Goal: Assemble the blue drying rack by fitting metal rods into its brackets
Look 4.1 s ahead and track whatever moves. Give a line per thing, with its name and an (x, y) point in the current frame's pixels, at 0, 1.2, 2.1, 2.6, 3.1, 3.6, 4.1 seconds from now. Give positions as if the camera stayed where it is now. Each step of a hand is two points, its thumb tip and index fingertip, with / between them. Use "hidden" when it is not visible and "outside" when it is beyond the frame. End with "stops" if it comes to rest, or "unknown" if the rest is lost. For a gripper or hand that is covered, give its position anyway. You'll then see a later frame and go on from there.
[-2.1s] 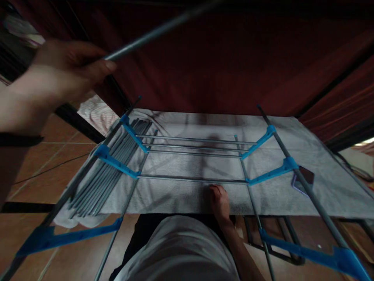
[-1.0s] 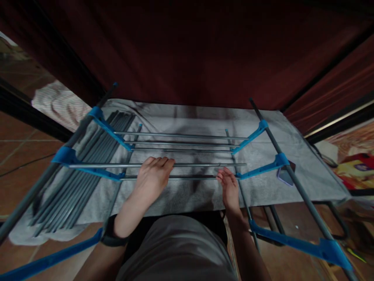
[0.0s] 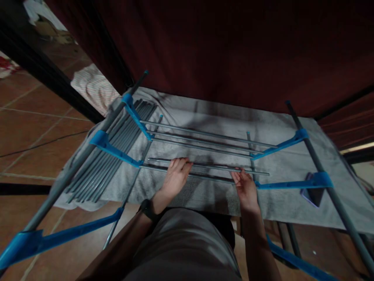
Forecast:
gray metal rod: (205, 165) (173, 138) (206, 169) (205, 171) (207, 170) (206, 168) (202, 166)
left hand: (189, 170)/(193, 166) (186, 145)/(189, 137) (214, 174)/(219, 170) (197, 175)/(201, 173) (186, 171)/(186, 171) (181, 169)/(183, 168) (181, 167)/(183, 165)
right hand: (241, 171)/(243, 174) (229, 169)/(227, 169) (239, 172)/(240, 168) (247, 171)/(248, 171) (251, 172)/(253, 171) (250, 171)/(253, 171) (250, 169)/(252, 171)

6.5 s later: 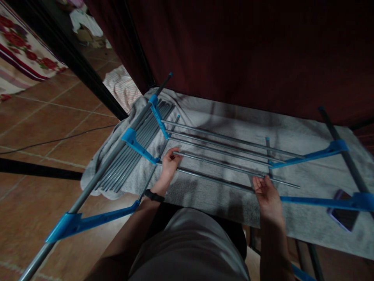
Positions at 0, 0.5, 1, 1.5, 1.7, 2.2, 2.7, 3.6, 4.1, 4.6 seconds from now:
gray metal rod: (228, 167) (226, 167) (227, 167) (226, 165) (225, 166) (222, 165) (223, 165) (222, 165) (219, 165) (218, 164)
left hand: (181, 157)/(178, 150) (179, 149)/(176, 150) (178, 149)/(177, 153) (180, 149)/(180, 152) (181, 150)/(180, 152) (184, 151)/(182, 153) (190, 153)/(187, 158) (197, 157)/(194, 157) (200, 160)/(196, 157) (204, 158)/(201, 156)
right hand: (265, 177)/(266, 180) (261, 177)/(263, 179) (260, 175)/(261, 178) (261, 175)/(261, 179) (258, 176)/(261, 179) (254, 176)/(257, 177) (255, 174)/(255, 177) (254, 175)/(255, 178) stops

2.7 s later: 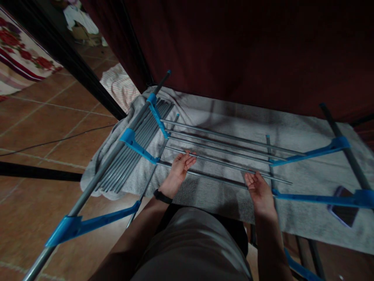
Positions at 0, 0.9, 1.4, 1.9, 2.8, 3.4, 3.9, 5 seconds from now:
gray metal rod: (223, 164) (222, 164) (220, 164) (218, 163) (207, 143) (266, 132) (236, 160) (215, 164)
left hand: (190, 152)/(187, 157) (197, 156)/(194, 156) (200, 159)/(196, 156) (204, 157)/(201, 156) (230, 153)/(228, 144) (244, 154)/(251, 137) (230, 163)/(237, 157) (206, 167)/(211, 164)
right hand: (255, 172)/(256, 175) (255, 173)/(256, 176) (253, 174)/(256, 177) (252, 174)/(255, 175) (240, 164)/(239, 166) (242, 171)/(241, 170) (247, 171)/(247, 171) (256, 173)/(257, 172)

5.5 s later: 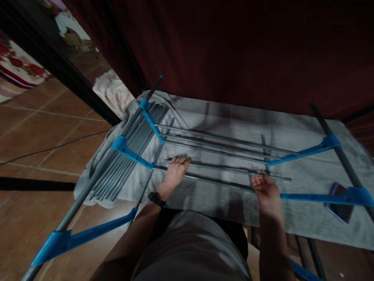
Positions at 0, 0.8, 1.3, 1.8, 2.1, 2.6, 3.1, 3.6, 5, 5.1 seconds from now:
gray metal rod: (222, 169) (222, 168) (222, 168) (223, 168) (223, 168) (223, 165) (220, 164) (219, 163) (210, 161) (209, 161)
left hand: (186, 166)/(190, 163) (183, 164)/(187, 161) (184, 165)/(188, 162) (185, 165)/(188, 163) (184, 164)/(188, 161) (183, 161)/(189, 157) (185, 161)/(187, 159) (185, 161)/(187, 160) (181, 159)/(183, 157) (181, 159)/(183, 157)
right hand: (262, 174)/(265, 174) (260, 176)/(264, 173) (260, 177)/(264, 174) (260, 174)/(265, 174) (261, 175)/(265, 174) (260, 171)/(262, 170) (260, 170)/(262, 170) (261, 169)/(261, 170) (258, 167)/(260, 170) (256, 167)/(259, 170)

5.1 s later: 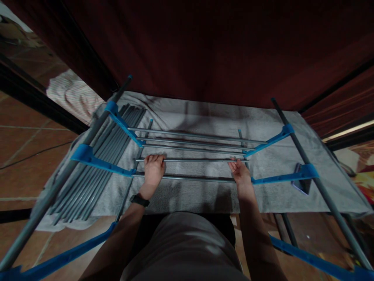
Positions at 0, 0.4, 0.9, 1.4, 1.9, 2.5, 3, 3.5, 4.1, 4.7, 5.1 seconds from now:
left hand: (163, 162)/(166, 160) (164, 162)/(167, 160) (163, 162)/(167, 160) (163, 163)/(167, 159) (163, 163)/(168, 157) (164, 163)/(168, 160) (166, 164)/(170, 161) (167, 164)/(171, 157) (163, 162)/(166, 159) (153, 157)/(147, 152) (145, 156)/(137, 154)

